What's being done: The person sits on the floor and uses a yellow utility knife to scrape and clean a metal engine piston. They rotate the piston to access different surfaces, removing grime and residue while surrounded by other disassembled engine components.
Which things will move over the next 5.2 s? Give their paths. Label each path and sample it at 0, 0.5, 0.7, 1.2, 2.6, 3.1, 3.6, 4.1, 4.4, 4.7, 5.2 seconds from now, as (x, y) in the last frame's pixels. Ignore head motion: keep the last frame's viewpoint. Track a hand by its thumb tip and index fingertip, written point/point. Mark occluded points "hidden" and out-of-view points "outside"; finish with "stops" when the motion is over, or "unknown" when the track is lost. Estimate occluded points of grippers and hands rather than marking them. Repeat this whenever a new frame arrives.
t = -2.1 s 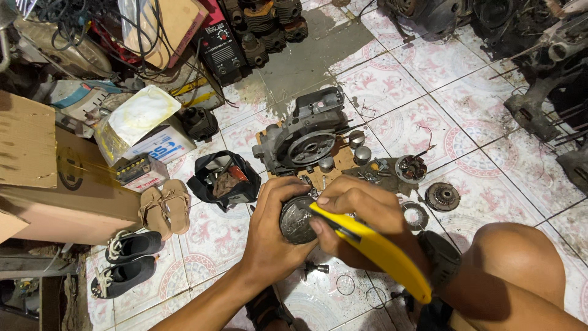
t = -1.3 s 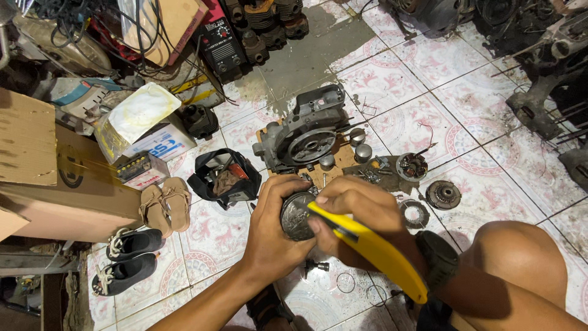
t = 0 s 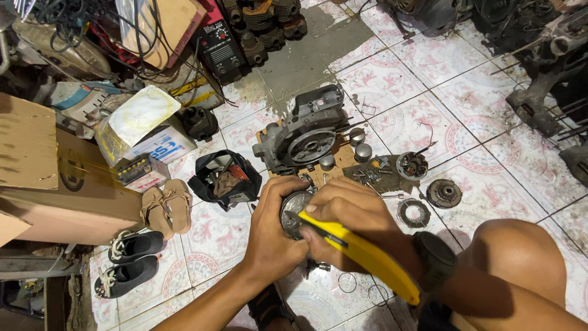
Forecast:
metal engine piston: (298, 215) (299, 216) (299, 215) (298, 215) (295, 214) (297, 214) (295, 215) (295, 215) (295, 211) (291, 206) (286, 203)
yellow utility knife: (361, 253) (368, 250) (368, 246) (365, 255) (371, 243) (368, 257) (374, 242) (374, 243) (379, 215) (383, 210) (376, 218)
left hand: (301, 228)/(303, 187) (315, 226)/(307, 189) (315, 221)/(305, 188) (304, 234)/(305, 189) (323, 222)/(304, 187) (314, 235)/(303, 188) (322, 224)/(302, 188) (327, 228)/(304, 188) (324, 226)/(293, 188) (311, 222)/(293, 192) (302, 214)/(296, 191)
right hand: (302, 233)/(318, 222) (307, 225)/(322, 219) (309, 222)/(321, 212) (304, 234)/(319, 223) (310, 222)/(317, 209) (307, 238)/(320, 231) (308, 222)/(329, 219) (311, 225)/(326, 219) (322, 191)/(335, 186) (325, 194)/(333, 184) (314, 207)/(319, 192)

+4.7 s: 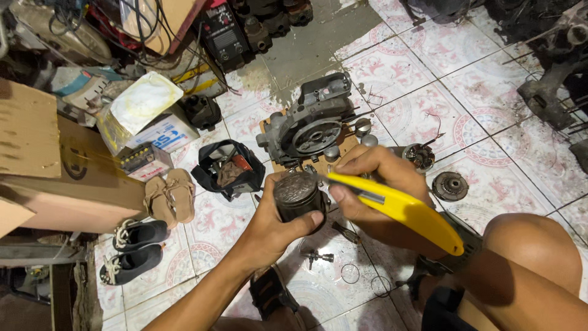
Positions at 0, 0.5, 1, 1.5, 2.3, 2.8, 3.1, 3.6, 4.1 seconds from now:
metal engine piston: (298, 198) (293, 195) (296, 199) (291, 212) (274, 216) (270, 216) (267, 217) (272, 216) (272, 218)
yellow utility knife: (397, 205) (390, 212) (388, 213) (393, 214) (357, 250) (332, 269) (326, 272) (333, 275) (353, 237)
left hand: (318, 215)/(300, 184) (310, 207)/(303, 183) (292, 195)/(305, 172) (270, 190)/(310, 187) (253, 194)/(290, 199) (252, 193)/(286, 202) (249, 195)/(285, 203) (253, 193)/(289, 201) (254, 196)/(288, 199)
right hand: (335, 187)/(345, 176) (324, 200)/(330, 184) (325, 200)/(328, 181) (326, 200)/(329, 183) (297, 233)/(305, 214) (285, 236)/(293, 223) (277, 242)/(288, 236) (280, 239)/(298, 237) (295, 236)/(296, 210)

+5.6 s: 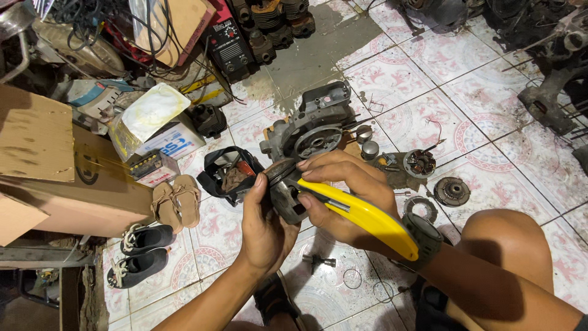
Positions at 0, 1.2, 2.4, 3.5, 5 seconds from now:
metal engine piston: (288, 190) (308, 172) (308, 172) (308, 172) (329, 193)
yellow utility knife: (360, 213) (388, 207) (376, 217) (377, 217) (390, 189)
left hand: (261, 176)/(293, 160) (280, 172)/(310, 148) (284, 172)/(309, 150) (284, 161)/(310, 147) (309, 162)/(356, 162)
right hand: (302, 195)/(306, 178) (327, 184)/(330, 167) (319, 190)/(323, 174) (321, 187)/(327, 173) (336, 157)/(344, 141)

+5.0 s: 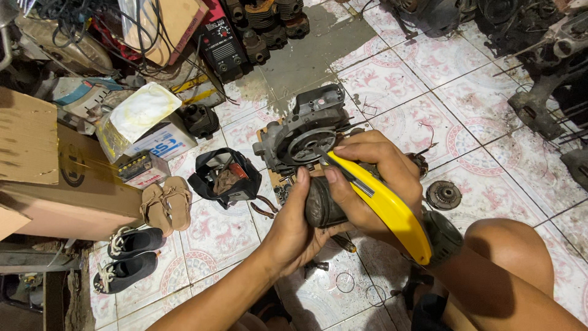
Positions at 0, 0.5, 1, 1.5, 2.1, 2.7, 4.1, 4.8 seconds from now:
metal engine piston: (323, 202) (331, 208) (315, 187) (289, 176) (279, 176) stops
yellow utility knife: (386, 202) (394, 206) (391, 210) (396, 200) (393, 203) (389, 208) (384, 222) (385, 225)
left hand: (303, 170)/(350, 170) (322, 188)/(338, 168) (300, 169)/(304, 156) (254, 156)/(292, 142) (236, 156)/(282, 137) (261, 160)/(274, 143) (256, 161)/(268, 147) (257, 161)/(266, 146)
right hand: (331, 168)/(339, 152) (340, 168)/(349, 153) (336, 174)/(344, 159) (333, 182)/(337, 166) (332, 185)/(335, 173) (328, 192)/(329, 177) (320, 199)/(326, 186) (321, 199)/(327, 189)

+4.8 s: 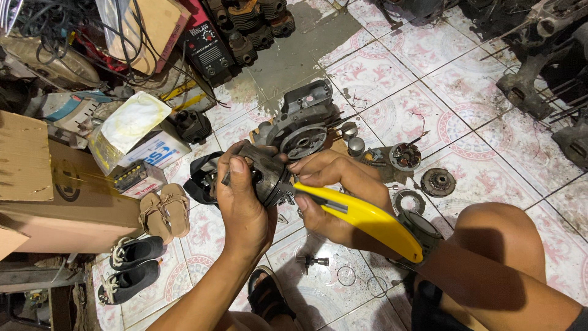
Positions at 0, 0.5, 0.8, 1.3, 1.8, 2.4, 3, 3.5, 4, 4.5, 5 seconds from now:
yellow utility knife: (362, 216) (359, 219) (357, 223) (353, 230) (352, 230) (355, 227) (358, 219) (360, 217) (359, 221) (351, 239) (351, 238)
right hand: (298, 196)/(304, 186) (299, 197)/(304, 184) (297, 204)/(301, 188) (293, 210)/(303, 197) (295, 208)/(301, 193) (296, 205)/(300, 188) (298, 199)/(303, 186) (301, 196)/(308, 185) (299, 201)/(307, 187) (290, 208)/(298, 199) (289, 210)/(298, 199)

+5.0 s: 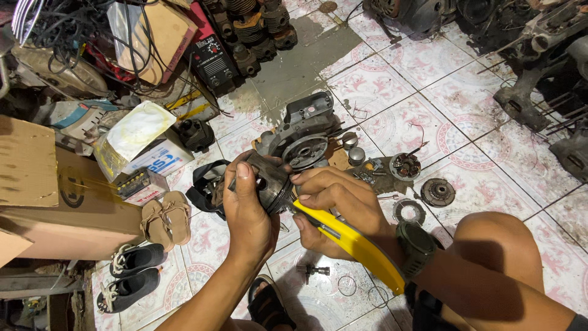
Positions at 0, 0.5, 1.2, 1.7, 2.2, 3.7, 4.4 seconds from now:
left hand: (241, 167)/(254, 157) (249, 168)/(256, 154) (248, 166)/(256, 154) (249, 167)/(256, 155) (250, 167)/(257, 156) (258, 167)/(260, 155) (259, 166)/(261, 155)

